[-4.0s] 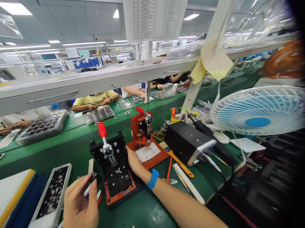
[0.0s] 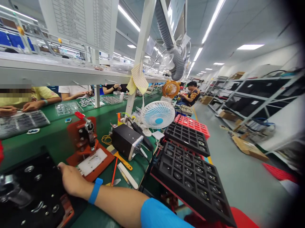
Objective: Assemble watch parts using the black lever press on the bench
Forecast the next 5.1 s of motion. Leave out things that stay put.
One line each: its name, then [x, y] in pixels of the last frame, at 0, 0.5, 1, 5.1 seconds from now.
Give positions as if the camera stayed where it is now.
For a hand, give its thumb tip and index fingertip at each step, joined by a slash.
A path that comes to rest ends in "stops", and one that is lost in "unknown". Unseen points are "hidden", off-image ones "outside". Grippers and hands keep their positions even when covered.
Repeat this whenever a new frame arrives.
right hand: [94, 175]/[89, 174] [93, 163]/[82, 175] [93, 164]/[85, 177] [100, 172]/[99, 166]

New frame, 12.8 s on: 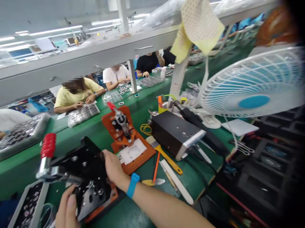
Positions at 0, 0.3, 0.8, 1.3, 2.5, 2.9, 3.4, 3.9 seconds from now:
small black watch part with metal end: hidden [74, 199] [79, 203] [87, 197] [89, 199] [89, 198] [80, 201] outside

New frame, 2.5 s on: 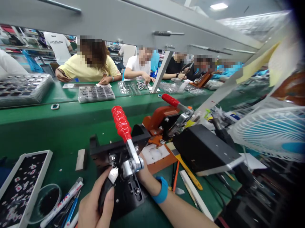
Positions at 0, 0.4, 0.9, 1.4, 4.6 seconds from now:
small black watch part with metal end: [108, 184] [108, 183] [96, 185] outside hidden
left hand: [148, 189]/[147, 173] [148, 189]/[146, 174] [143, 191]/[133, 180] [138, 198]/[137, 198] outside

